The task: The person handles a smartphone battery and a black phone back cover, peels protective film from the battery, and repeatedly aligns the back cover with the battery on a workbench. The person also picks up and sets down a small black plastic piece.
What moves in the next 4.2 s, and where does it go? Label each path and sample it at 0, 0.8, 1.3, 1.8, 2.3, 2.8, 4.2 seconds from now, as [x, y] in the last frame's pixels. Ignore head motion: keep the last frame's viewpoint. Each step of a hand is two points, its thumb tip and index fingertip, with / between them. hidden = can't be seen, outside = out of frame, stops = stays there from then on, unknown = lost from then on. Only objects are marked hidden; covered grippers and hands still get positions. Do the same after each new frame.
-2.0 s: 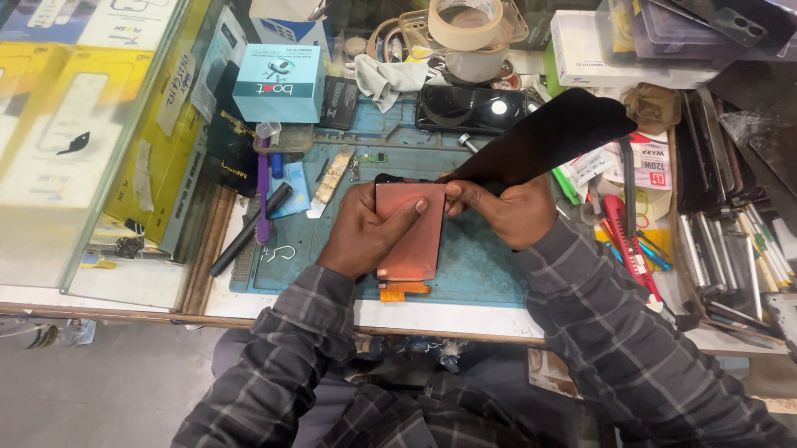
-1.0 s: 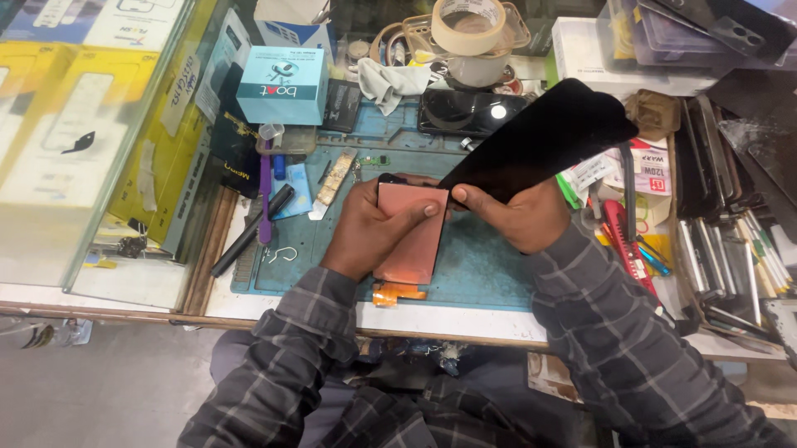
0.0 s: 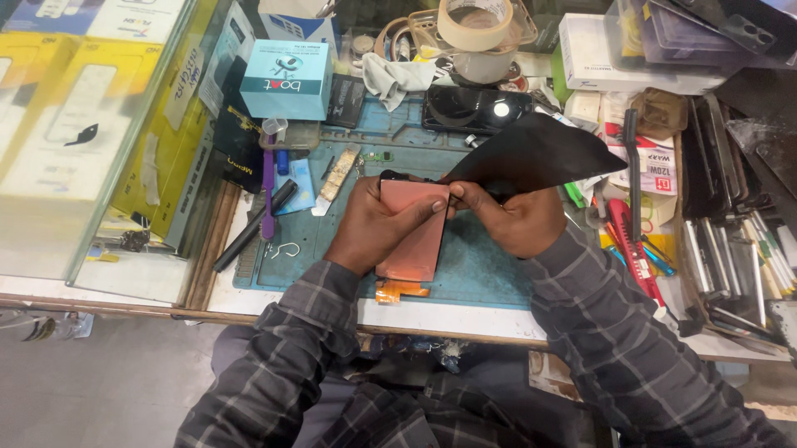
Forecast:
copper-pink phone panel with orange flex cable: [412, 231] [414, 233] [397, 230] [396, 232] [336, 238] [110, 326] outside
thin black phone-shaped sheet: [538, 154] [540, 123] [571, 145] [519, 278] [515, 260] outside outside
left hand: [439, 205]/[438, 200] [440, 208]/[438, 205] [415, 195]/[414, 184] [415, 205]/[388, 185] [348, 202]/[341, 183] [117, 258]/[108, 230] outside
right hand: [457, 187]/[453, 183] [464, 180]/[460, 181] [475, 179]/[471, 167] [476, 231]/[465, 201] [453, 218]/[448, 184] [59, 121]/[67, 75] [66, 100]/[79, 85]

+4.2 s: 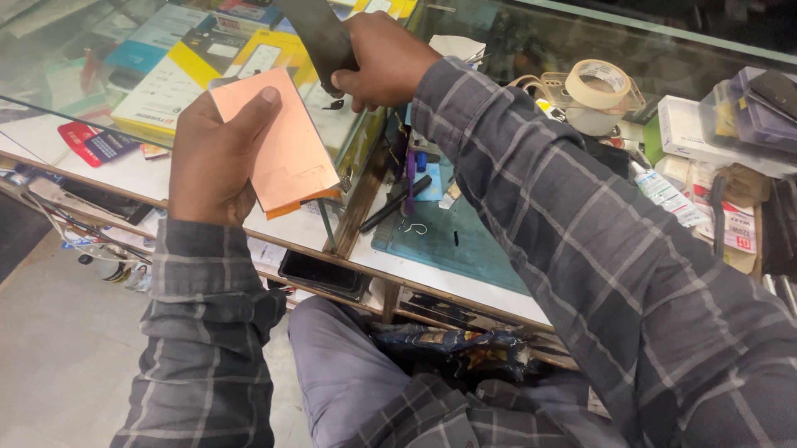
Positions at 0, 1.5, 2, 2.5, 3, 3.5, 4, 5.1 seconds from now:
copper-pink phone panel with orange flex cable: [276, 141] [268, 127] stops
thin black phone-shaped sheet: [319, 31] [341, 40] [348, 44] [357, 44] [354, 45] [363, 44] [431, 52] [575, 105]
left hand: [267, 95]/[268, 83] [308, 79]/[312, 74] [311, 75]/[314, 75] [318, 76]/[326, 79] [318, 77]/[321, 85] [306, 73]/[305, 81] [319, 90]/[309, 85] [377, 130]/[383, 121]
right hand: [336, 77]/[342, 70] [329, 67]/[334, 63] [337, 65]/[341, 64] [346, 70]/[346, 69] [339, 69]/[342, 66] [343, 68]/[352, 65] [408, 85]/[413, 70] [527, 155]/[530, 148]

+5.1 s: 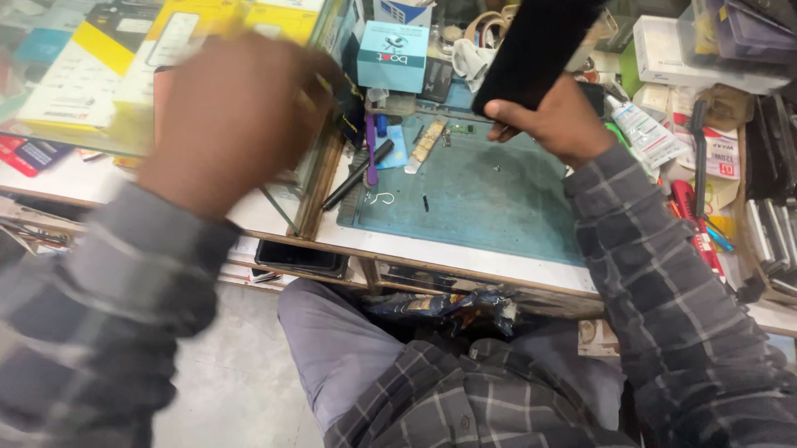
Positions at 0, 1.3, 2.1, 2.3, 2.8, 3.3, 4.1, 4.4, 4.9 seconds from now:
thin black phone-shaped sheet: [539, 45] [584, 98] [587, 92] stops
small black plastic piece: [426, 203] hidden [504, 168] [504, 166] [500, 169] [498, 169] [493, 174] [482, 169] [487, 177]
left hand: [314, 104]/[319, 92] [492, 173]/[502, 165] [495, 158]/[496, 157] [494, 162]/[497, 161] [492, 163]/[490, 158] [490, 158]/[490, 160] [481, 177]/[479, 170] [471, 158]/[471, 161] [479, 165]/[474, 160]
right hand: [492, 109]/[496, 101] [587, 136]/[610, 79] [593, 133]/[619, 78] stops

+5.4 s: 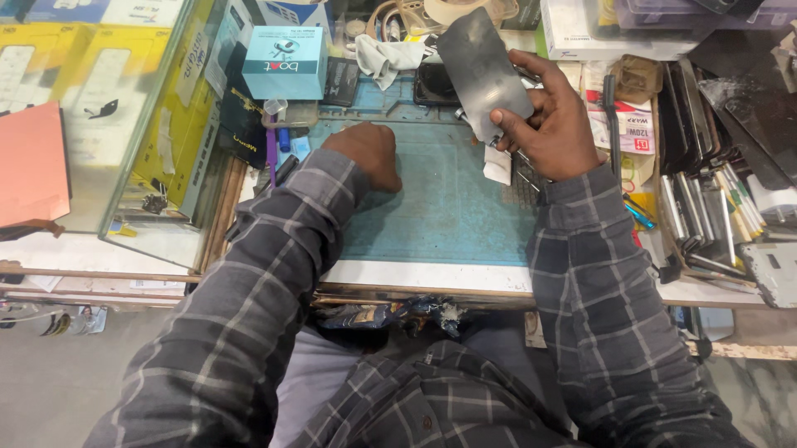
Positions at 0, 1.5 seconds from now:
thin black phone-shaped sheet: [484, 75] [465, 63]
left hand: [391, 184]/[380, 159] [236, 100]/[238, 77]

